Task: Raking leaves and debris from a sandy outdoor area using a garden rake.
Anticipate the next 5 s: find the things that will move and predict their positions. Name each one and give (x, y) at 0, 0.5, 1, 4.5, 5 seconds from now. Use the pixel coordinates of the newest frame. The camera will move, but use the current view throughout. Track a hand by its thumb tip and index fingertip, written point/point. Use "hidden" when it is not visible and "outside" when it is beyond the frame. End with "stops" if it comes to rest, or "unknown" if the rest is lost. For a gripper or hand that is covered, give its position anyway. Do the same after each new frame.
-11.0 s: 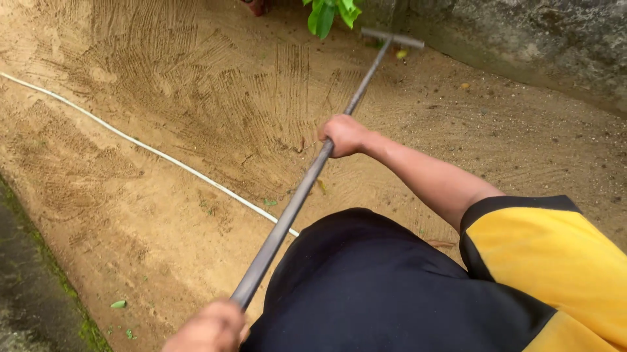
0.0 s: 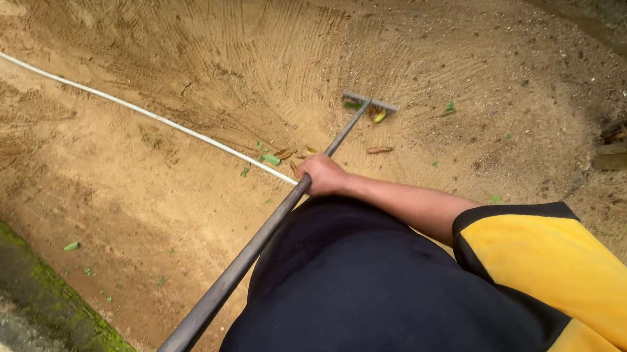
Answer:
long-handled garden rake: (299, 191) (289, 205) (283, 188) (254, 172) (232, 165)
clump of green and yellow leaves: (368, 110) (332, 116) (280, 97) hidden (269, 189)
right hand: (305, 185)/(305, 184) (291, 203)/(295, 199) (290, 168)/(290, 170) (263, 185)/(268, 179) (230, 175)/(241, 172)

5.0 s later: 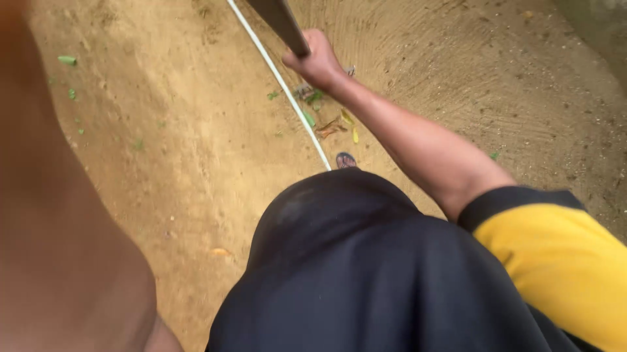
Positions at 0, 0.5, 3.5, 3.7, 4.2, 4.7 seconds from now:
long-handled garden rake: (296, 44) (230, 86) (306, 67) (309, 55) (314, 128) (353, 39)
clump of green and yellow leaves: (315, 96) (331, 98) outside outside (363, 43) outside
right hand: (286, 54)/(300, 57) (241, 95)/(248, 102) (304, 83)/(315, 89) (312, 79)/(321, 82) (321, 125)/(328, 119) (346, 68)/(354, 71)

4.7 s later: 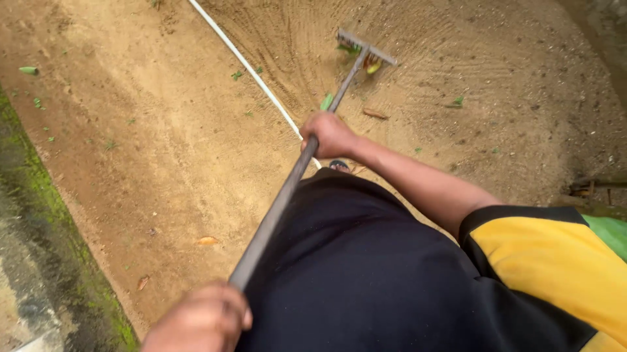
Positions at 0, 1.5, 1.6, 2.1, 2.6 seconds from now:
long-handled garden rake: (307, 154) (325, 168) (343, 150) (388, 133) (325, 172)
clump of green and yellow leaves: (363, 59) (412, 95) (437, 82) (500, 83) (409, 119)
left hand: (241, 334)/(226, 348) (217, 298)/(209, 302) (231, 290)/(216, 299) (285, 214)/(296, 236) (212, 289)/(183, 303)
right hand: (307, 142)/(314, 147) (331, 161)/(333, 163) (347, 149)/(350, 152) (383, 124)/(386, 135) (322, 170)/(331, 170)

